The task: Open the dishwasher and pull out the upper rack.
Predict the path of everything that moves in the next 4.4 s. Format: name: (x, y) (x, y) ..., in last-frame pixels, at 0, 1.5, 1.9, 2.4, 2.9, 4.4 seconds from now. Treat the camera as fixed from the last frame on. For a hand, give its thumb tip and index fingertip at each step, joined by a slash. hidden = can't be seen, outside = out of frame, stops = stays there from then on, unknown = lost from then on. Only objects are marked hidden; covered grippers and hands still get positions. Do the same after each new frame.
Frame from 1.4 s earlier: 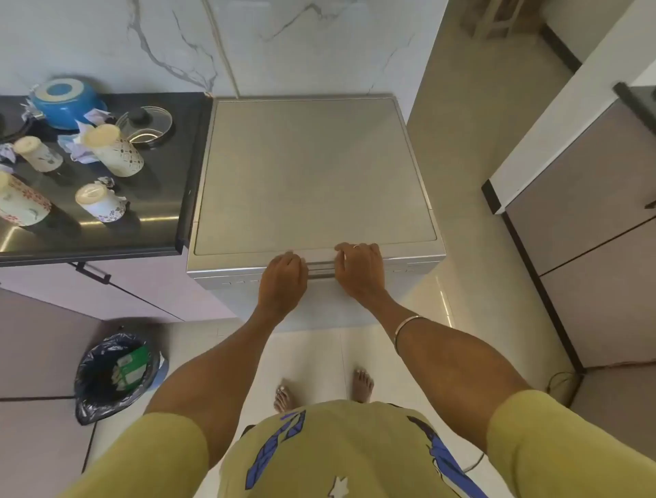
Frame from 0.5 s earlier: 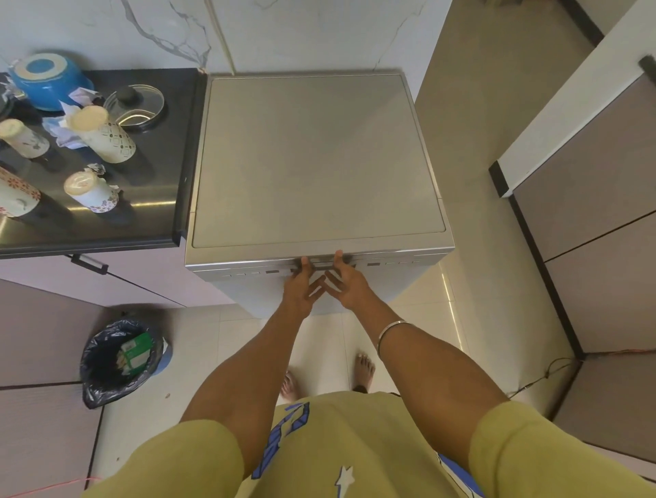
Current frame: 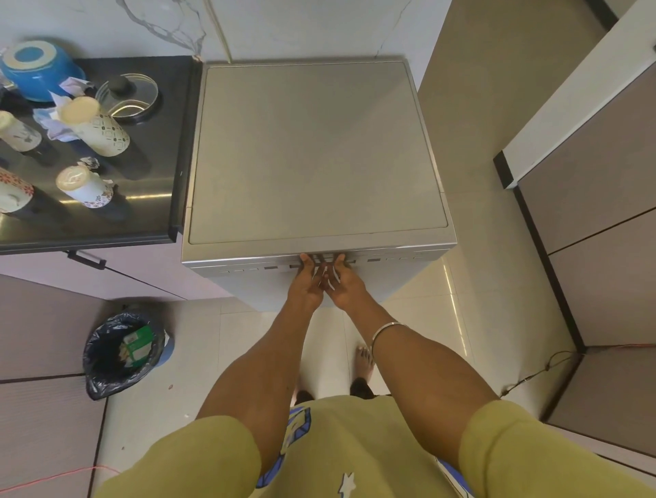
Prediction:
steel dishwasher door: (322, 279) (320, 283) (323, 288) (327, 323) (330, 364) (326, 373)
left hand: (309, 253)/(318, 257) (311, 280)/(296, 273) (312, 286)/(298, 260) (312, 332)/(304, 302) (317, 404)/(309, 369) (325, 485)/(317, 456)
right hand: (336, 256)/(331, 260) (335, 272)/(346, 262) (335, 280)/(342, 255) (338, 331)/(340, 298) (353, 398)/(347, 361) (352, 478)/(346, 449)

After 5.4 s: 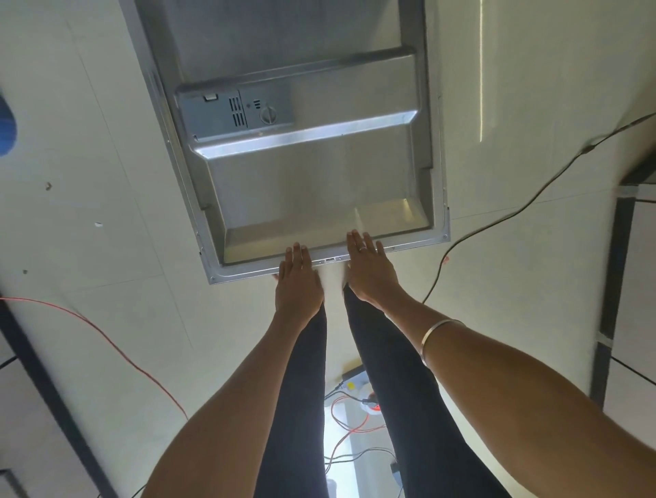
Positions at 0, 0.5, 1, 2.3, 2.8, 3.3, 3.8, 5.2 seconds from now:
left hand: (314, 268)/(302, 245) (301, 182)/(280, 156) outside outside outside outside (226, 105)/(231, 67) (211, 300)/(182, 206)
right hand: (351, 267)/(353, 232) (333, 171)/(349, 132) outside outside outside outside (436, 66)/(386, 20) (453, 258)/(442, 157)

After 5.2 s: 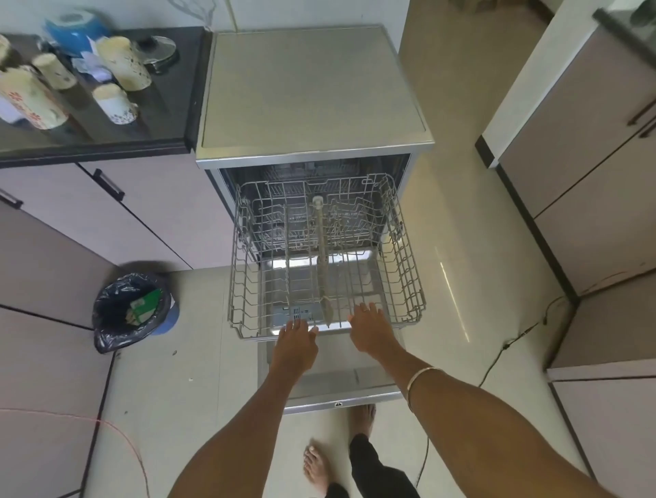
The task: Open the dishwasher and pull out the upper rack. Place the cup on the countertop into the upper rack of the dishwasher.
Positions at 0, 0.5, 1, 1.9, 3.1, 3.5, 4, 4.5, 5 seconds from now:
tall mug with red flowers: (35, 100) (35, 100) (35, 100) (35, 100) (35, 100) (35, 100) (43, 97) (55, 102) (50, 99)
left hand: (312, 329)/(305, 319) (322, 311)/(315, 308) (308, 307)/(297, 299) (108, 329)/(103, 319) (66, 156)/(65, 153) (23, 97)/(6, 71) (26, 90)/outside (39, 96)/(5, 69) (39, 91)/outside
right hand: (355, 329)/(355, 313) (350, 313)/(359, 303) (341, 299)/(345, 287) (144, 332)/(151, 315) (107, 134)/(122, 115) (87, 105)/(108, 72) (95, 102)/(104, 83) (98, 110)/(107, 85) (97, 94)/(105, 69)

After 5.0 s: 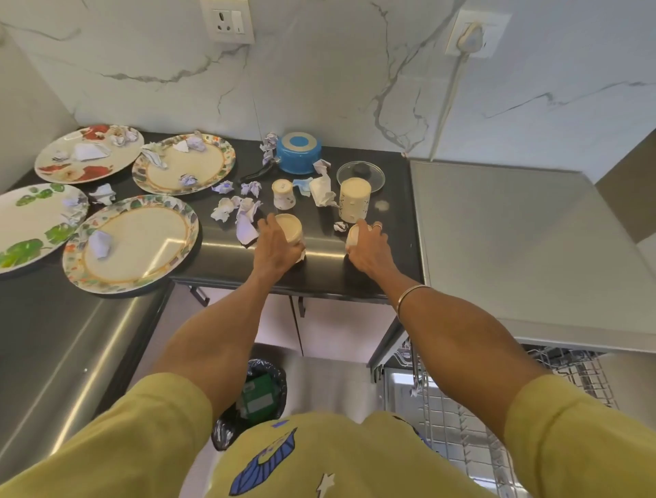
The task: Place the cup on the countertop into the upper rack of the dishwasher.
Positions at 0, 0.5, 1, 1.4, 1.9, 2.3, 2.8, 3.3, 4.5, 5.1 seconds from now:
tall mug with red flowers: (289, 233) (298, 261) (298, 335) (335, 376) (421, 430) (473, 456) (485, 413) (474, 370) (445, 362) (444, 361)
small white patterned cup: (354, 238) (358, 268) (354, 358) (386, 417) (485, 494) outside (516, 469) (482, 414) (433, 398) (442, 399)
left hand: (307, 245)/(277, 218) (313, 281)/(284, 248) (305, 367)/(280, 320) (345, 418)/(322, 361) (442, 478)/(412, 411) outside/(464, 432) (511, 453)/(478, 389) (492, 396)/(468, 350) (436, 382)/(441, 341) (472, 398)/(466, 355)
right hand: (348, 247)/(359, 223) (351, 282)/(365, 257) (339, 375)/(362, 348) (372, 437)/(401, 410) outside/(506, 488) outside (510, 490)/(538, 462) (482, 431)/(496, 402) (442, 417)/(447, 383) (488, 413)/(497, 385)

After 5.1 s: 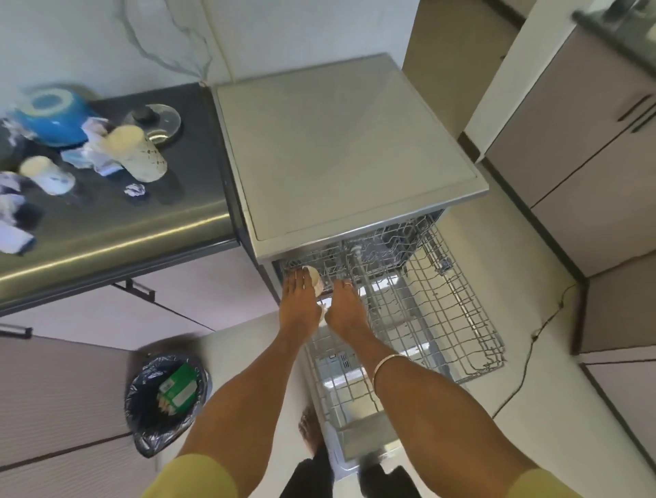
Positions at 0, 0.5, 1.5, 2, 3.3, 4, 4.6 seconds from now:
small white patterned cup: (47, 176) (47, 176) (47, 176) (47, 176) (52, 171) (50, 179) (45, 228)
tall cream mug with dotted pattern: (136, 154) (136, 154) (136, 154) (136, 154) (133, 154) (136, 148) (137, 208)
left hand: (319, 302)/(303, 267) (296, 332)/(275, 299) (64, 283)/(42, 261) (40, 227)/(17, 209) (55, 171)/(33, 156) (49, 174)/(27, 170) (39, 226)/(22, 216)
right hand: (332, 309)/(336, 282) (312, 322)/(319, 289) (132, 268)/(137, 245) (119, 209)/(122, 178) (116, 165)/(122, 124) (125, 163)/(126, 116) (117, 230)/(129, 175)

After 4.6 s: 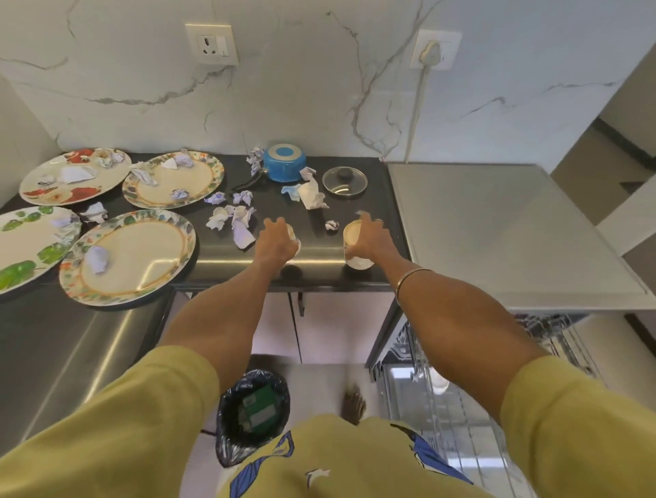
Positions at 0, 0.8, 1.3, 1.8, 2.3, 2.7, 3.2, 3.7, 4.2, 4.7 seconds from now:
small white patterned cup: (292, 241) (308, 348) (365, 473) outside outside outside (527, 489) (496, 435) (464, 420) (456, 426)
tall cream mug with dotted pattern: (357, 244) (374, 362) (435, 486) outside outside outside outside (535, 484) (470, 462) (454, 466)
left hand: (295, 239)/(283, 229) (310, 351)/(298, 334) (371, 475)/(350, 449) outside outside outside (539, 497)/(510, 467) (506, 449)/(487, 419) (457, 428)/(458, 408) (454, 436)/(448, 417)
right hand: (346, 257)/(362, 219) (358, 382)/(381, 327) outside/(439, 447) outside outside outside outside/(602, 488) outside/(538, 460) (475, 486)/(479, 445) (449, 472)/(459, 444)

